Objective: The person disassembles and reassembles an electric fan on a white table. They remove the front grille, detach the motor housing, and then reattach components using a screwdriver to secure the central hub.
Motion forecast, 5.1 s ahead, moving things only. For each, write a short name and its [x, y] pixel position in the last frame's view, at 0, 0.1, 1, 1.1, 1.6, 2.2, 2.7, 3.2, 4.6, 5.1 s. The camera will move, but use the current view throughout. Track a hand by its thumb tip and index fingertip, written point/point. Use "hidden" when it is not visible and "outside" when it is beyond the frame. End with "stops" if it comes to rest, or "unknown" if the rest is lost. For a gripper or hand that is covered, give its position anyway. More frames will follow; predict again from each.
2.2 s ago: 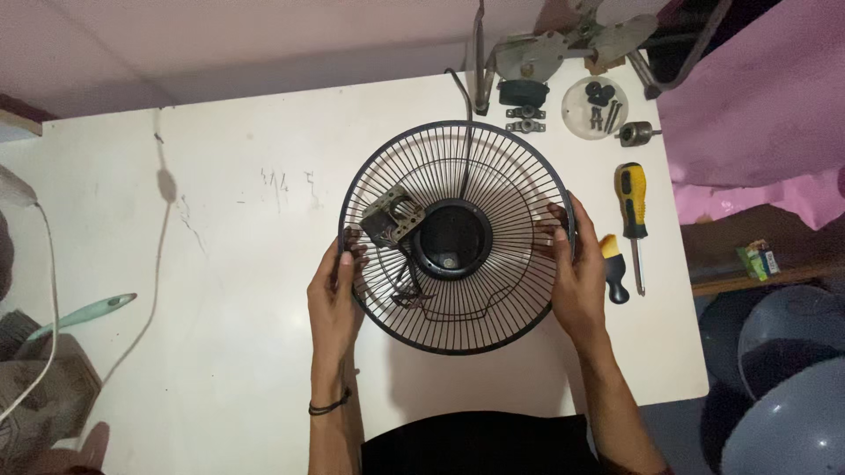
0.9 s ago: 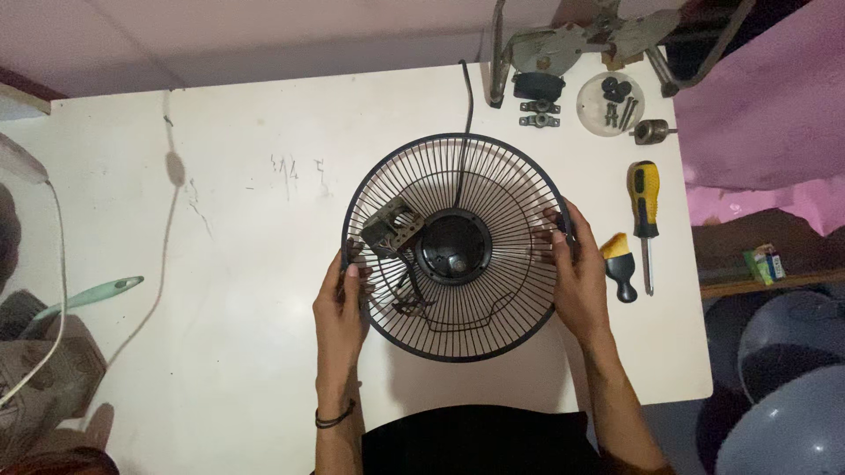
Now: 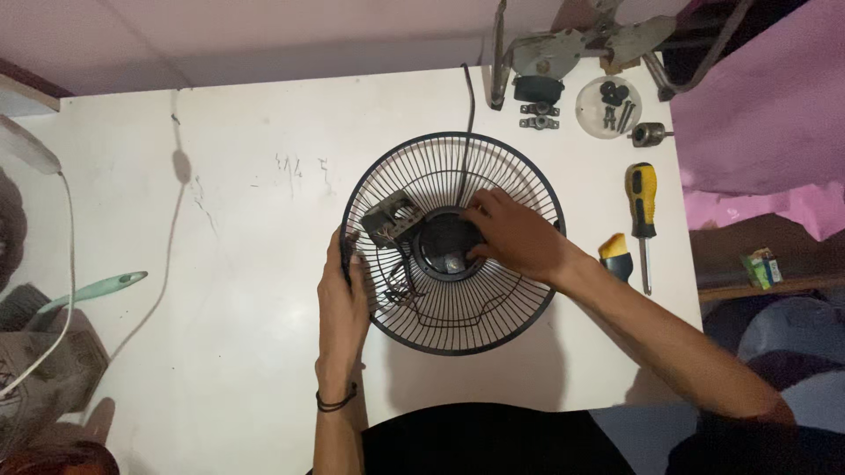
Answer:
metal fan motor stator with wires: [391, 219] [390, 217] [398, 203] [397, 199] [398, 202] [400, 193] [407, 190] stops
left hand: [353, 253]/[345, 225] [355, 257]/[324, 229] [422, 350]/[450, 329] [420, 348]/[450, 327] [434, 346]/[455, 323] [402, 312]/[367, 270] [396, 313]/[364, 272] [385, 325]/[354, 273] [351, 228]/[340, 214] [359, 197]/[368, 192]

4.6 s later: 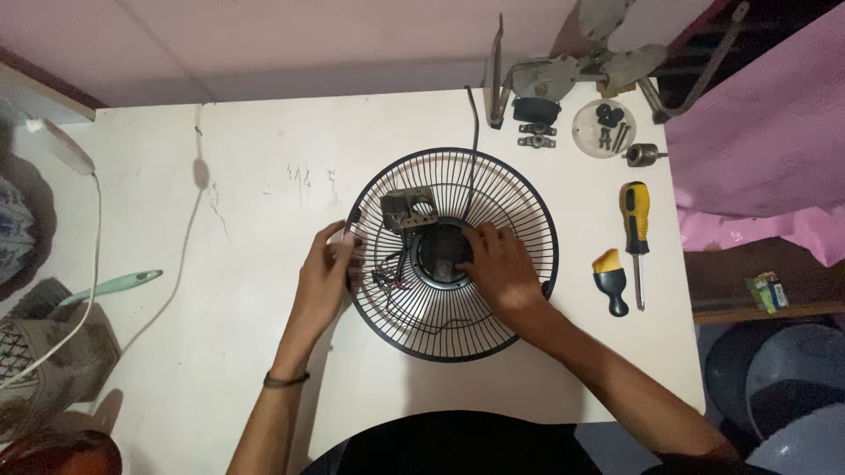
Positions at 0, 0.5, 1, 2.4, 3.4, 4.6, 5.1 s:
metal fan motor stator with wires: [409, 208] [408, 208] [408, 212] [430, 231] hidden [484, 305] [483, 302]
left hand: [350, 240]/[341, 227] [359, 211]/[368, 207] [358, 219]/[365, 211] [438, 268]/[426, 204] [472, 333]/[512, 312] [346, 259]/[359, 241] [340, 247]/[350, 230]
right hand: [460, 270]/[469, 231] [458, 275]/[470, 231] [461, 270]/[469, 229] [471, 274]/[465, 238] [463, 271]/[465, 230] [561, 226]/[537, 214] [561, 216]/[540, 205]

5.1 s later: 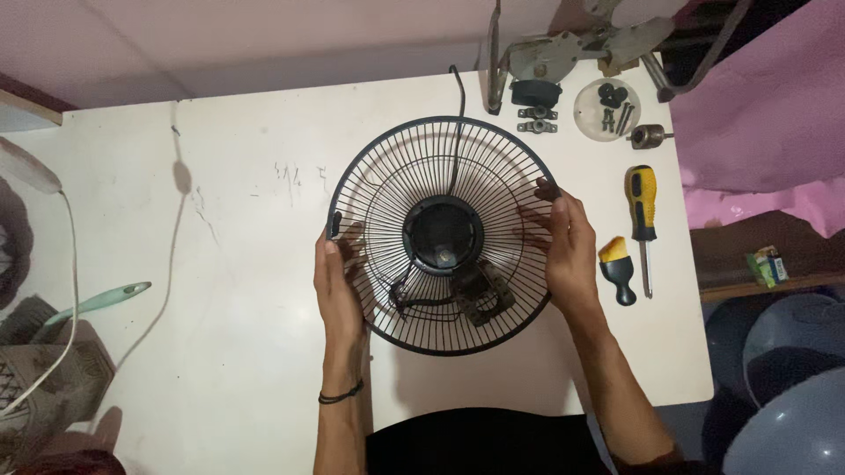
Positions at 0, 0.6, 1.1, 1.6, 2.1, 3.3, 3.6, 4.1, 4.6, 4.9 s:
left hand: [329, 243]/[339, 223] [322, 246]/[344, 215] [338, 257]/[342, 233] [341, 252]/[347, 228] [389, 241]/[392, 216] [418, 232]/[428, 219] [414, 234]/[419, 230] [415, 226]/[426, 208] [415, 226]/[421, 219] [417, 223]/[421, 225]
right hand: [561, 200]/[537, 188] [564, 198]/[539, 191] [560, 195]/[537, 189] [559, 195]/[540, 189] [560, 191]/[531, 195] [555, 184]/[530, 178] [556, 181]/[533, 173] [555, 181]/[536, 173] [554, 186]/[540, 177] [558, 191]/[543, 180]

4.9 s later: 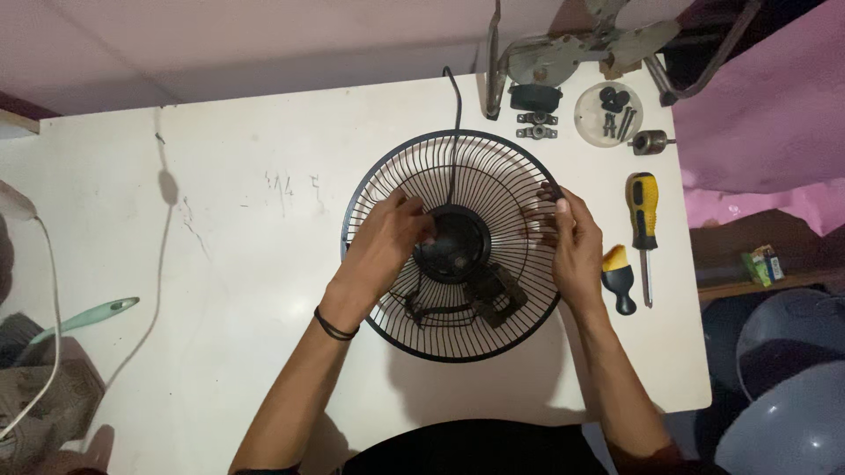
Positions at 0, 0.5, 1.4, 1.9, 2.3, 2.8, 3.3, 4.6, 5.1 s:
left hand: [419, 235]/[422, 236] [424, 235]/[431, 228] [430, 257]/[429, 228] [426, 256]/[436, 245] [432, 251]/[445, 237] [421, 258]/[449, 234] [438, 263]/[455, 239] [423, 268]/[440, 249] [428, 268]/[440, 256]
right hand: [561, 200]/[546, 188] [558, 204]/[554, 199] [473, 256]/[457, 214] [473, 249]/[456, 210] [506, 361]/[500, 321] [513, 345]/[494, 332] [504, 340]/[492, 331] [510, 345]/[497, 341] [513, 346]/[499, 345]

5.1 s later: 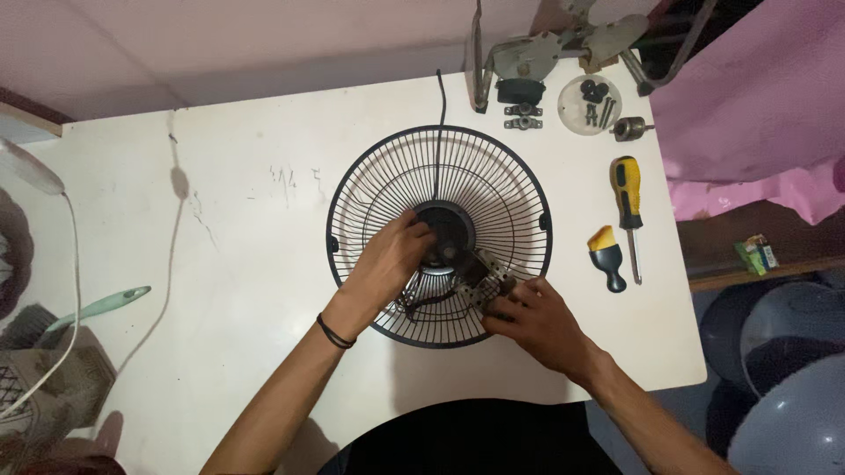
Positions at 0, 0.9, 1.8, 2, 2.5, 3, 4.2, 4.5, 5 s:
metal fan motor stator with wires: [483, 280] [485, 280] [484, 280] [481, 281] [477, 280] [477, 276] [465, 289] stops
left hand: [420, 249]/[430, 237] [419, 250]/[423, 248] [419, 257]/[423, 246] [424, 258]/[429, 240] [413, 253]/[418, 235] [371, 274]/[360, 249] [334, 263]/[335, 241] [345, 262]/[326, 237] [479, 312]/[463, 261]
right hand: [503, 326]/[490, 324] [506, 324]/[494, 323] [510, 325]/[490, 319] [510, 324]/[489, 320] [497, 327]/[481, 319] [541, 207]/[557, 173] [471, 250]/[459, 213] [464, 256]/[445, 210] [458, 244]/[447, 210]

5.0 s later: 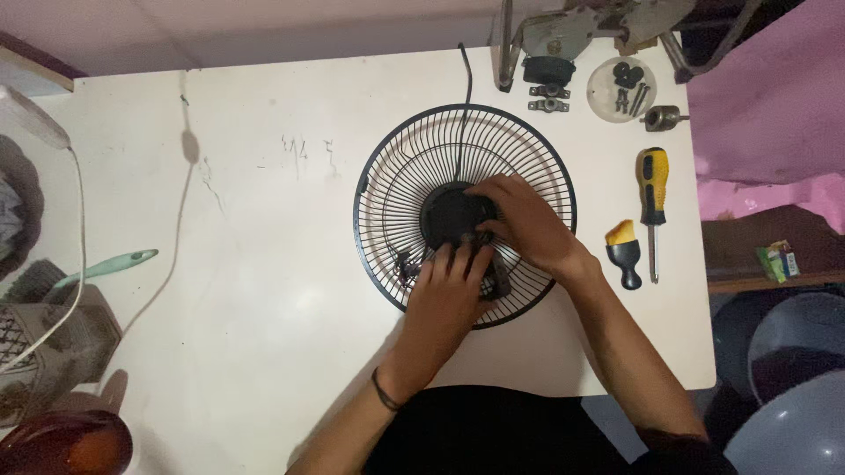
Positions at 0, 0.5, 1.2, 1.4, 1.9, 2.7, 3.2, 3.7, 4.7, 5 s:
metal fan motor stator with wires: [485, 276] [475, 270] [436, 154] [435, 151] [432, 150] [417, 164] [417, 164] [419, 164] [415, 170] [414, 170]
left hand: [494, 299]/[482, 245] [477, 274]/[477, 248] [433, 157]/[413, 129] [433, 152]/[411, 125] [428, 152]/[414, 123] [371, 203]/[346, 175] [358, 213]/[363, 198] [359, 220]/[366, 213] [357, 236]/[358, 230] [356, 237]/[356, 233]
right hand: [477, 228]/[468, 192] [484, 228]/[472, 191] [481, 232]/[474, 195] [481, 236]/[475, 195] [477, 237]/[474, 194] [478, 232]/[467, 197] [481, 229]/[470, 194] [482, 228]/[475, 192] [461, 263]/[465, 228] [657, 143]/[615, 140]

